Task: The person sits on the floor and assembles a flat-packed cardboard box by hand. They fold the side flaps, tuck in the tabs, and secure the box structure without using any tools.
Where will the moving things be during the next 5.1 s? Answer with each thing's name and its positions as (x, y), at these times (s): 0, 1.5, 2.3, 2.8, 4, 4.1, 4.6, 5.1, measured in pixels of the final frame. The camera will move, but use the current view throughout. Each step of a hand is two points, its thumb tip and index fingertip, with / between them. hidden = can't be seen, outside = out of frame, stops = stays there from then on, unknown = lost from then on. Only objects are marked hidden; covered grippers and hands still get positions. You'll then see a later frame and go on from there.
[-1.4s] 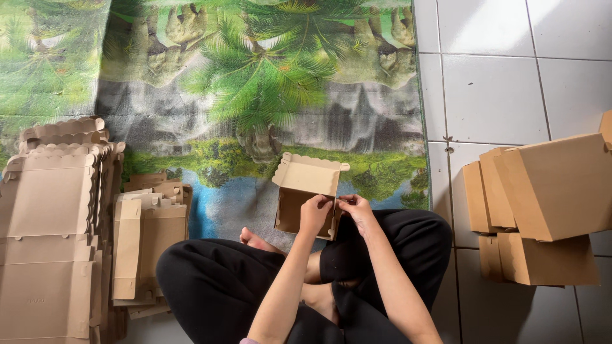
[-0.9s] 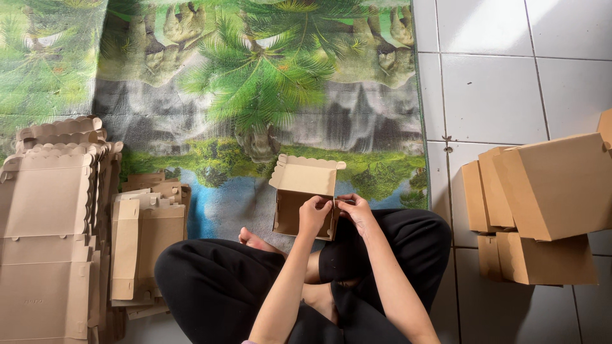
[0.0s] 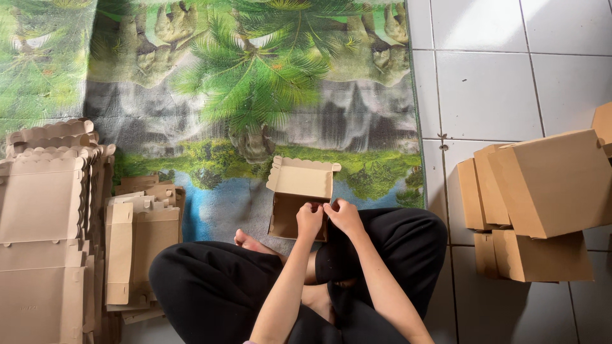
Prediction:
small brown cardboard box with scalloped lid: (301, 198) (310, 177) (313, 167) (287, 184) stops
left hand: (322, 206)/(319, 207) (297, 241)/(294, 217) (290, 246)/(293, 218) (285, 247)/(278, 221) (304, 267)/(301, 262) (307, 277)/(304, 272) (294, 276)/(295, 271) (297, 260)/(297, 264)
right hand: (324, 207)/(332, 213) (337, 189)/(336, 201) (338, 202)/(340, 194) (317, 223)/(301, 210) (309, 257)/(320, 258) (309, 260)/(319, 261) (312, 276)/(321, 272) (297, 247)/(297, 243)

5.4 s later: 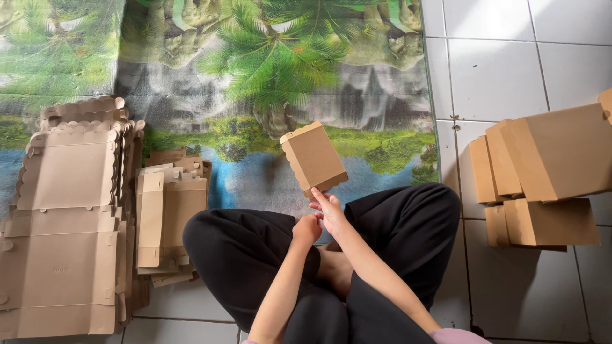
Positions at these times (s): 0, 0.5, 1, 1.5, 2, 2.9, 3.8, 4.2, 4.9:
small brown cardboard box with scalloped lid: (314, 160) (319, 162) (342, 154) (343, 153) (345, 157) (343, 169) (343, 172) (341, 170) (342, 175)
left hand: (319, 220)/(318, 226) (317, 223)/(323, 223) (305, 204)/(303, 188) (313, 161)/(301, 158) (317, 184)/(317, 176) (320, 205)/(324, 199) (337, 207)/(339, 206) (337, 199)/(339, 199) (314, 183)/(315, 181)
right hand: (312, 188)/(320, 194) (324, 182)/(331, 187) (359, 189)/(368, 188) (336, 198)/(334, 193) (330, 195)/(329, 192) (326, 203)/(329, 209) (342, 197)/(342, 200) (347, 184)/(344, 185) (350, 181)/(358, 177)

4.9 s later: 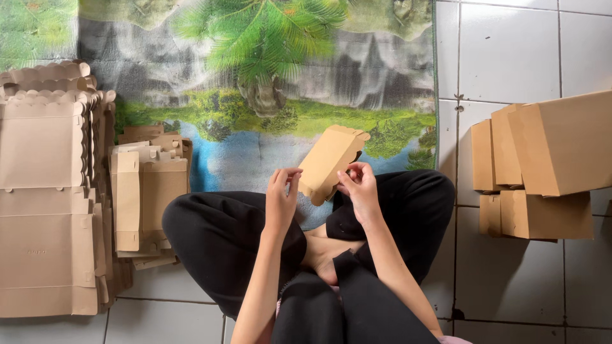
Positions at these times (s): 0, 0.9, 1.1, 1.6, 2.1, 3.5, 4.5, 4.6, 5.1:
small brown cardboard box with scalloped lid: (332, 164) (332, 159) (331, 157) (334, 161) (333, 167) (327, 175) (324, 177) (326, 176) (312, 186)
left hand: (299, 176)/(301, 174) (319, 193)/(316, 191) (314, 192)/(314, 189) (316, 189)/(317, 188) (323, 185)/(320, 187) (324, 190)/(322, 190) (329, 195)/(324, 191) (329, 199)/(321, 191) (329, 204)/(331, 180)
right hand: (340, 172)/(349, 168) (324, 195)/(329, 184) (323, 191)/(328, 181) (335, 188)/(339, 180) (330, 182)/(334, 182) (328, 190)/(330, 186) (334, 188)/(332, 188) (334, 186)/(333, 187) (324, 192)/(324, 193)

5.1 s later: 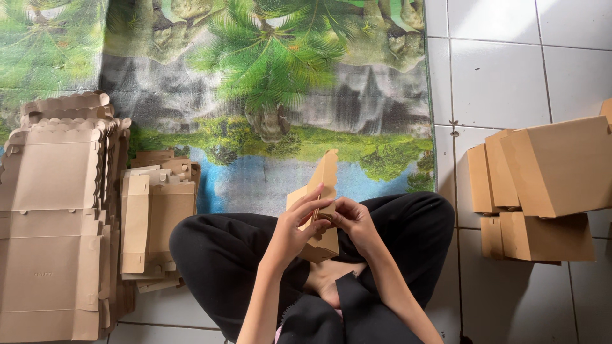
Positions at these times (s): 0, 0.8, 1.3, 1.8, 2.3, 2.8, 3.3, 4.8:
small brown cardboard box with scalloped lid: (314, 205) (313, 207) (311, 207) (309, 209) (319, 208) (323, 207) (325, 194) (308, 203)
left hand: (330, 222)/(331, 200) (320, 212)/(322, 196) (332, 227)/(327, 194) (295, 220)/(291, 186) (280, 200)/(258, 167) (292, 193)/(256, 154) (328, 194)/(329, 198) (329, 206)/(326, 208)
right hand: (325, 211)/(325, 212) (316, 222)/(317, 212) (320, 217)/(324, 219) (324, 212)/(322, 210) (380, 195)/(388, 172) (378, 185)/(381, 183) (339, 205)/(340, 202) (335, 206)/(338, 208)

